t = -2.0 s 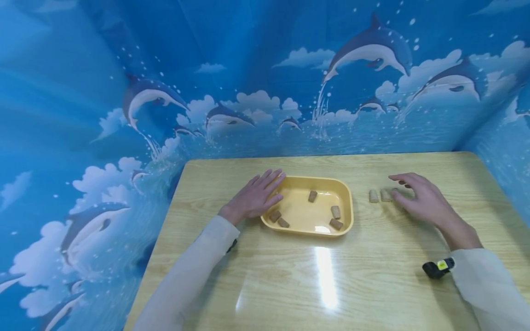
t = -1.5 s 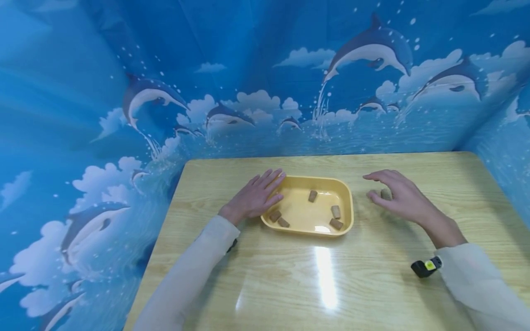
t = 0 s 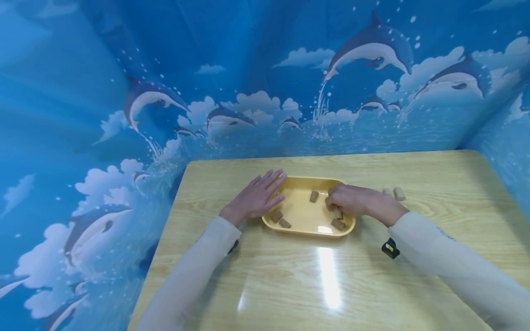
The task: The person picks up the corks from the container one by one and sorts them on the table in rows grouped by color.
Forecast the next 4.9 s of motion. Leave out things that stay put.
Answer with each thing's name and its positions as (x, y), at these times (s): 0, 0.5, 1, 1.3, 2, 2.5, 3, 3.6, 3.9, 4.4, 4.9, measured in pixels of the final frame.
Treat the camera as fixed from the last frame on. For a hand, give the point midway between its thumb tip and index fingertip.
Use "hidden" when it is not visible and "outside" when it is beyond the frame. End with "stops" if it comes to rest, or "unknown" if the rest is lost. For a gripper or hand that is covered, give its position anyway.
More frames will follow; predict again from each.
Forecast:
light tan cork: (337, 212) (330, 211) (323, 210) (324, 211) (325, 206) (336, 199) (355, 193) (376, 188) (388, 186) (405, 185) (412, 185)
right hand: (338, 208) (328, 211) (321, 213) (323, 212) (323, 206) (334, 201) (355, 194) (375, 191) (388, 188) (404, 186) (411, 185)

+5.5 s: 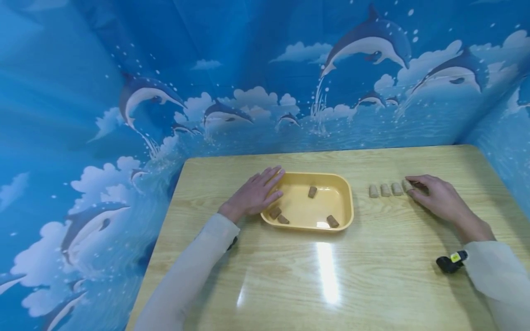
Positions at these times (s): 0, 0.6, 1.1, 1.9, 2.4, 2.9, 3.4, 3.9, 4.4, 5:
dark brown cork: (333, 221) (333, 221) (333, 221) (333, 221) (333, 221) (333, 221) (333, 221) (333, 221) (330, 219) (325, 212)
right hand: (407, 183) (407, 185) (407, 186) (409, 181) (396, 178) (362, 189) (340, 202) (331, 214) (329, 221) (326, 219)

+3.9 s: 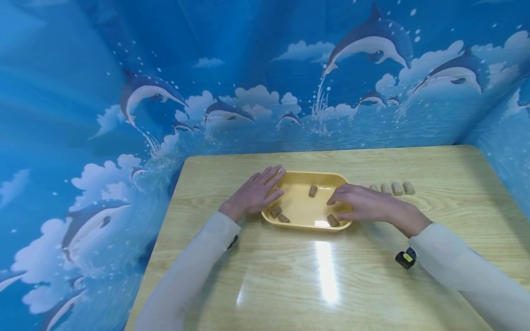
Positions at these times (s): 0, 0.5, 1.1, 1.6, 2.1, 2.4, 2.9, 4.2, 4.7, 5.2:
dark brown cork: (333, 221) (331, 219) (326, 212) (321, 210) (329, 202) (342, 198) (364, 197) (379, 207) stops
right hand: (332, 213) (330, 220) (327, 218) (322, 210) (329, 203) (342, 199) (364, 198) (379, 209) stops

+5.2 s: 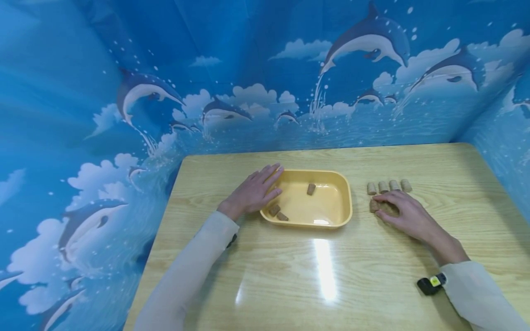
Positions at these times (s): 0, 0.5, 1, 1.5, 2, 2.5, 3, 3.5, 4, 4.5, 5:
dark brown cork: (311, 189) (311, 189) (311, 189) (311, 189) (311, 189) (311, 189) (308, 190) (311, 195) (313, 200) stops
right hand: (375, 206) (374, 206) (374, 197) (353, 185) (330, 186) (315, 191) (312, 192) (311, 195) (312, 200) (311, 199) (316, 198)

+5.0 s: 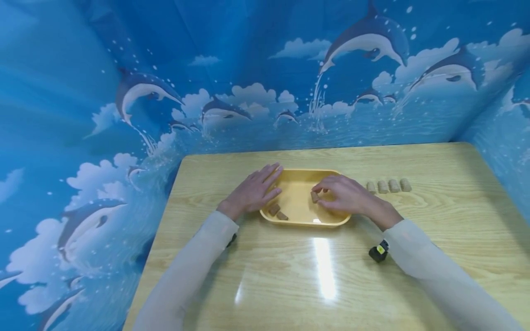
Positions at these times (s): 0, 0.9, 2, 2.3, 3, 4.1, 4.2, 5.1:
dark brown cork: (315, 197) (341, 188) (379, 194) (384, 197) (389, 202) (385, 204) stops
right hand: (315, 197) (342, 189) (380, 196) (385, 198) (390, 203) (386, 205) (386, 205) (378, 197)

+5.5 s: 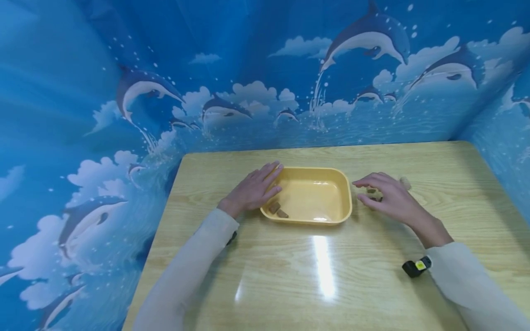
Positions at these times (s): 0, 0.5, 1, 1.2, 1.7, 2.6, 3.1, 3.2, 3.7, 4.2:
dark brown cork: (282, 214) (282, 214) (282, 214) (282, 214) (282, 214) (282, 214) (283, 213) (285, 213) (296, 207) (310, 199)
right hand: (356, 191) (334, 194) (314, 197) (308, 200) (293, 208) (281, 214) (280, 214) (282, 214) (296, 207) (309, 199)

